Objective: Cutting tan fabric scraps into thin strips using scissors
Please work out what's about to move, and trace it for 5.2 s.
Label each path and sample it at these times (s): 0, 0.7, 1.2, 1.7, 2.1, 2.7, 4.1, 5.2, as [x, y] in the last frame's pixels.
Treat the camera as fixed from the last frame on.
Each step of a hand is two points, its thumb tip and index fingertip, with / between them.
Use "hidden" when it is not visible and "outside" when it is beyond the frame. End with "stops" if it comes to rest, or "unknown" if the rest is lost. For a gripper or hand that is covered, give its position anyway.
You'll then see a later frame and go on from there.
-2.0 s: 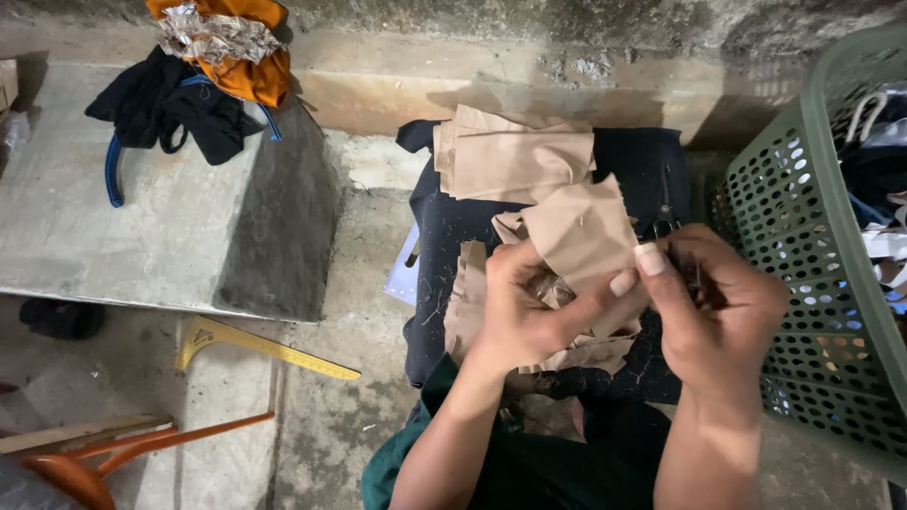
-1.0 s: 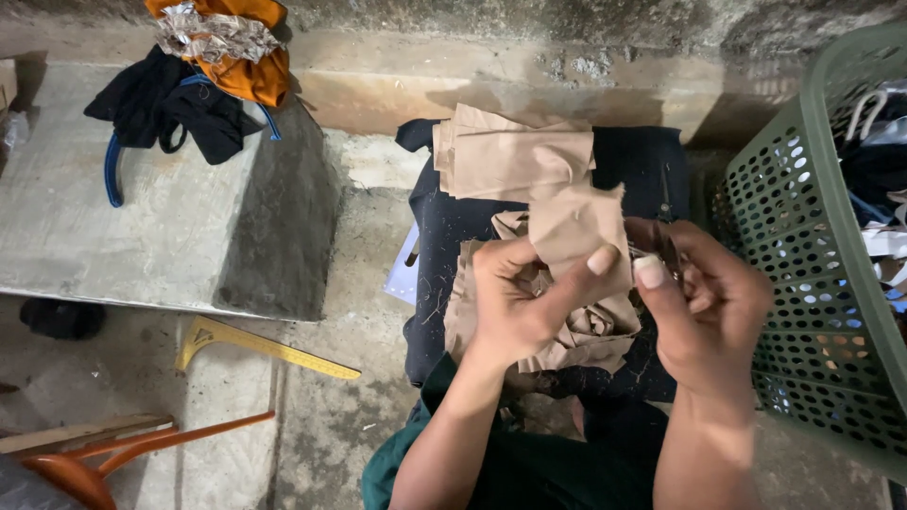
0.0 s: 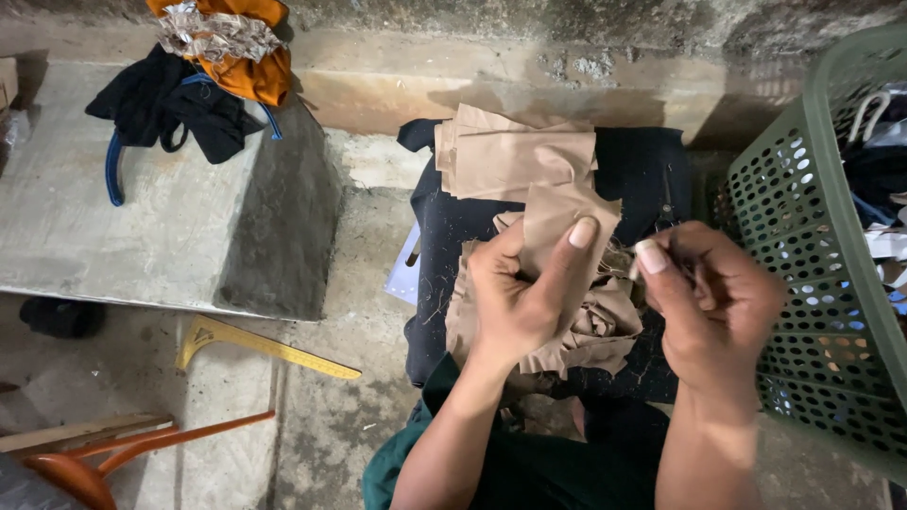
tan fabric piece: [567, 227] [574, 238] [572, 244] [574, 244] [576, 244] [576, 244] [573, 242] [585, 244]
small dark thread snips: [697, 279] [660, 276] [681, 269] [687, 268] [688, 261] [686, 263] [672, 274] [694, 260]
left hand: [583, 230]/[598, 263] [601, 241]/[608, 262] [603, 250]/[615, 230] [607, 244]/[618, 242] [607, 244]/[619, 245] [611, 241]/[620, 248] [600, 239]/[606, 256] [614, 246]/[624, 235]
right hand: [642, 254]/[637, 266] [613, 260]/[610, 262] [634, 247]/[627, 257] [638, 240]/[629, 254] [645, 238]/[640, 256] [639, 243]/[637, 237] [624, 252]/[618, 261] [655, 234]/[642, 253]

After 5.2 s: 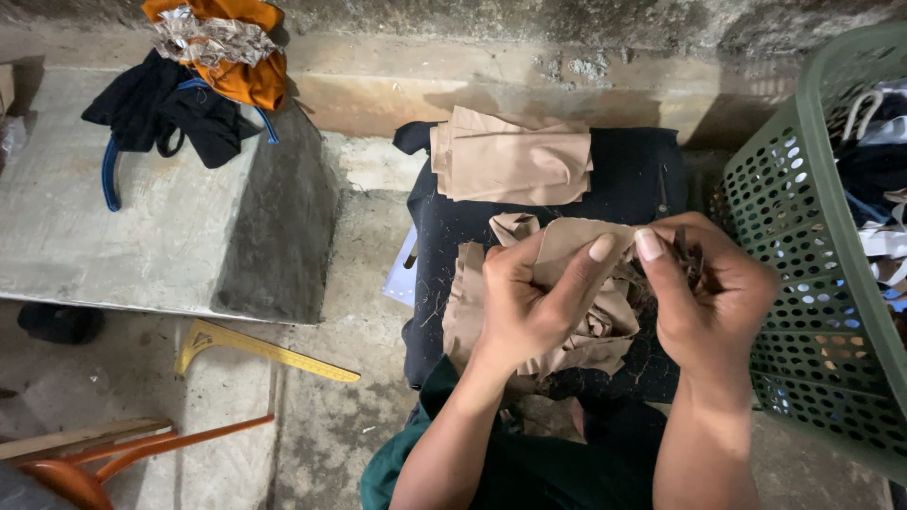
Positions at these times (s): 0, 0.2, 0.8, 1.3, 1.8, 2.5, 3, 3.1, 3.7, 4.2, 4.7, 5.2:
small dark thread snips: [687, 259] [696, 248] [654, 263] [665, 263] [644, 252] hidden hidden hidden hidden [658, 262] [652, 267] hidden
left hand: [606, 247]/[617, 235] [608, 247]/[613, 257] [586, 237]/[602, 210] [595, 239]/[612, 215] [589, 237]/[591, 217] [607, 236]/[589, 233] [607, 241]/[590, 248] [607, 242]/[589, 247] [602, 236]/[576, 221] [569, 223]/[507, 186] [591, 255]/[580, 221] [600, 259]/[578, 222]
right hand: [648, 234]/[636, 253] [658, 232]/[644, 233] [614, 251]/[603, 248] [620, 244]/[616, 265] [670, 240]/[620, 211] [617, 233]/[597, 292] [622, 239]/[595, 281] [623, 239]/[597, 283] [631, 248]/[601, 280] [612, 243]/[611, 269] [613, 256]/[607, 265] [639, 242]/[617, 310]

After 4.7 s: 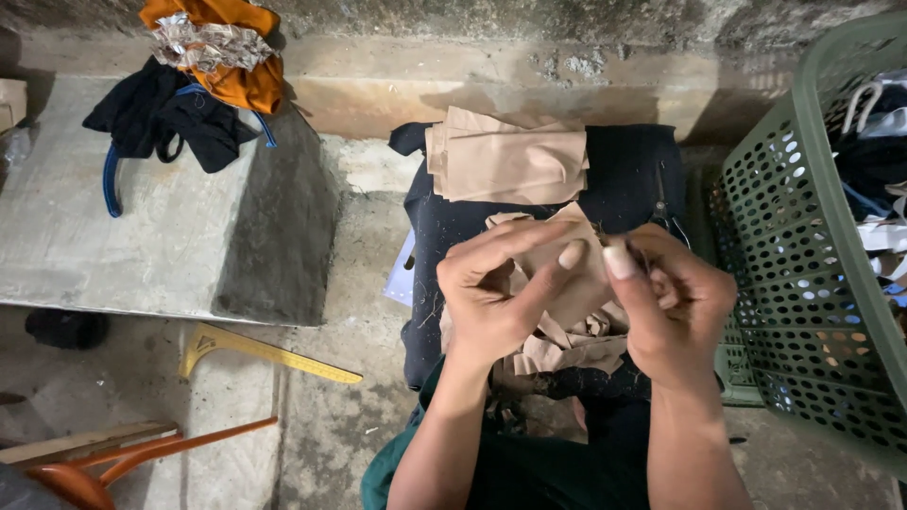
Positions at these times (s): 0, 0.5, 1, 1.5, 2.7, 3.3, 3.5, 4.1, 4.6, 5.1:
small dark thread snips: [643, 266] hidden hidden hidden [658, 261] [660, 251] [653, 260] [665, 251] [616, 252] hidden
left hand: [581, 255]/[568, 222] [589, 259]/[566, 223] [588, 259]/[566, 222] [588, 255]/[567, 222] [596, 266]/[592, 231] [593, 263]/[584, 229] [596, 265]/[583, 225] [593, 263]/[580, 226] [589, 260]/[569, 223] [598, 260]/[583, 221]
right hand: [605, 256]/[599, 265] [630, 242]/[610, 309] [624, 242]/[611, 306] [620, 240]/[601, 298] [623, 242]/[629, 285] [626, 243]/[619, 271] [615, 248]/[615, 281] [626, 241]/[624, 278] [629, 248]/[630, 298] [620, 244]/[620, 298]

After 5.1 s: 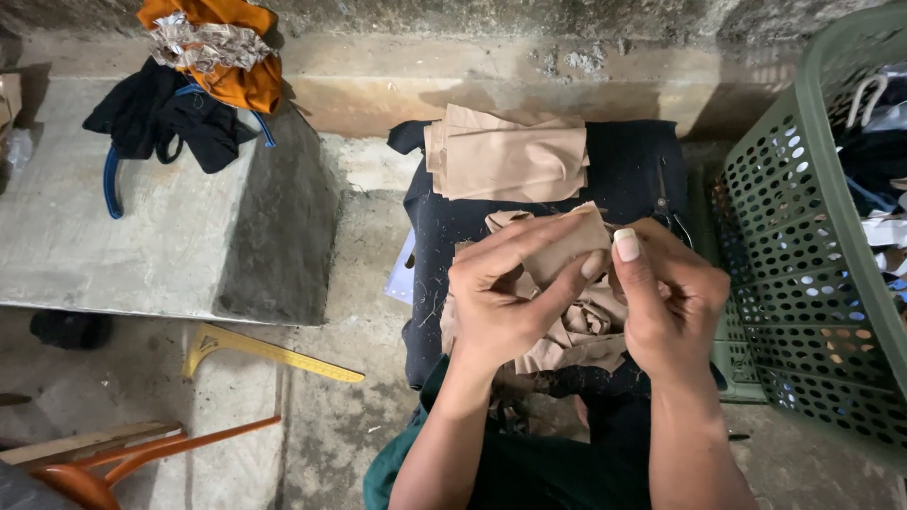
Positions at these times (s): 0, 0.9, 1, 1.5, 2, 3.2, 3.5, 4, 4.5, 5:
tan fabric piece: [568, 246] [571, 247] [571, 247] [571, 247] [571, 248] [576, 256] [567, 254] [526, 238] [551, 173] [579, 185]
small dark thread snips: hidden hidden hidden hidden hidden [646, 257] [655, 244] [626, 277] [675, 236] [663, 208]
left hand: [595, 259]/[580, 219] [596, 260]/[581, 217] [598, 259]/[583, 220] [598, 261]/[581, 219] [599, 262]/[582, 219] [604, 273]/[600, 218] [598, 278]/[591, 229] [549, 259]/[524, 195] [596, 212]/[543, 106] [593, 212]/[556, 180]
right hand: [618, 242]/[619, 296] [622, 236]/[621, 295] [627, 236]/[645, 306] [621, 240]/[625, 300] [620, 236]/[632, 305] [607, 240]/[609, 274] [626, 229]/[625, 275] [563, 268]/[571, 254] [605, 204]/[607, 223] [607, 192]/[608, 201]

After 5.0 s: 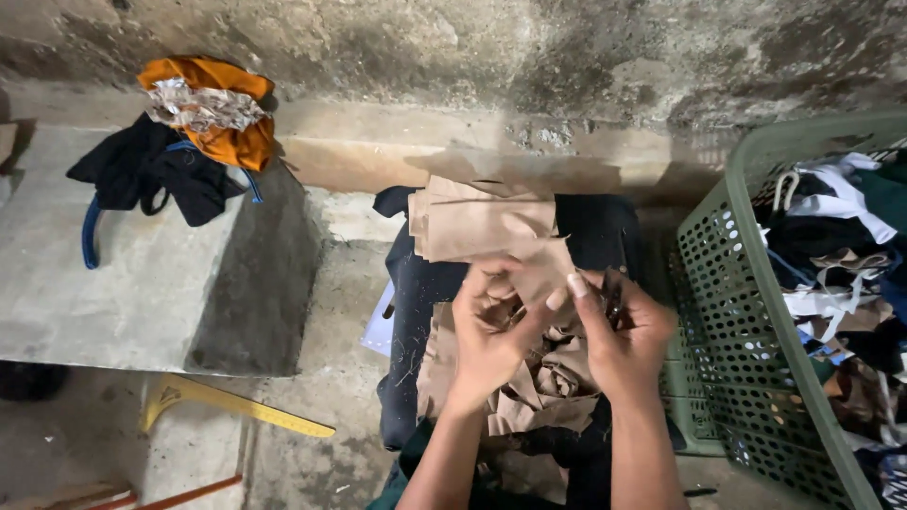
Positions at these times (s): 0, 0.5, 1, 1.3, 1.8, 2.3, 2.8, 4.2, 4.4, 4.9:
small dark thread snips: [612, 295] [581, 301] [570, 298] stops
left hand: [554, 297]/[522, 268] [548, 277]/[535, 245] [555, 287]/[536, 249] [553, 287]/[533, 249] [553, 289]/[533, 248] [554, 293]/[532, 252] [554, 292]/[531, 253] [561, 297]/[543, 254] stops
right hand: [566, 278]/[567, 286] [600, 289]/[571, 281] [585, 286]/[567, 320] [575, 287]/[556, 324] [572, 285]/[557, 328] [574, 288]/[556, 326] [574, 287]/[556, 323] [582, 288]/[564, 323] stops

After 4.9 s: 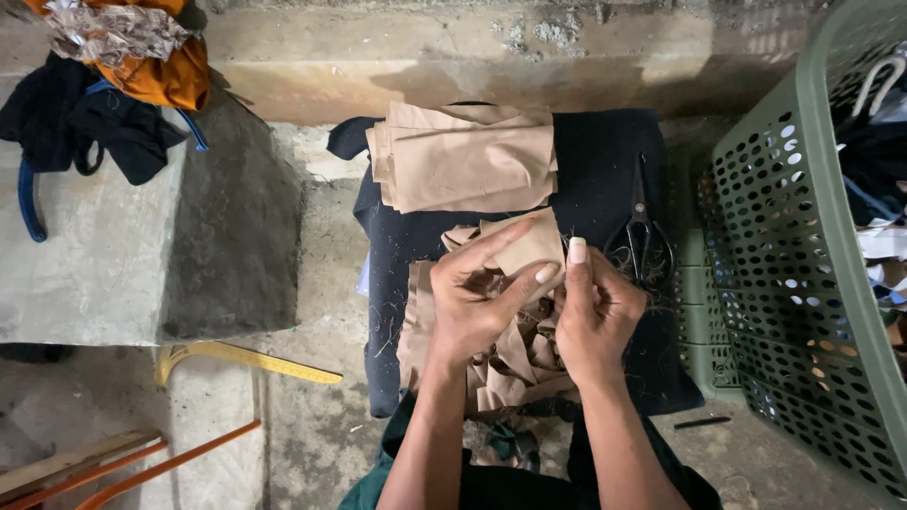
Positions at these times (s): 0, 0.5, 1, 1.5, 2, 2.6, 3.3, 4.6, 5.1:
small dark thread snips: [565, 265] [566, 264] [569, 256] [597, 257] [577, 273] [567, 272] [568, 269] [589, 259] [595, 260]
left hand: [551, 272]/[525, 218] [550, 271]/[526, 217] [553, 271]/[526, 218] [561, 284]/[544, 222] [553, 282]/[531, 219] [550, 278]/[528, 219] [554, 280]/[535, 221] [543, 272]/[541, 222] [539, 258]/[533, 214]
right hand: [580, 252]/[556, 290] [583, 247]/[558, 293] [585, 242]/[558, 290] [573, 245]/[570, 270] [599, 249]/[570, 296] [570, 251]/[553, 303] [572, 252]/[552, 294] [560, 250]/[558, 282] [567, 246]/[558, 261]

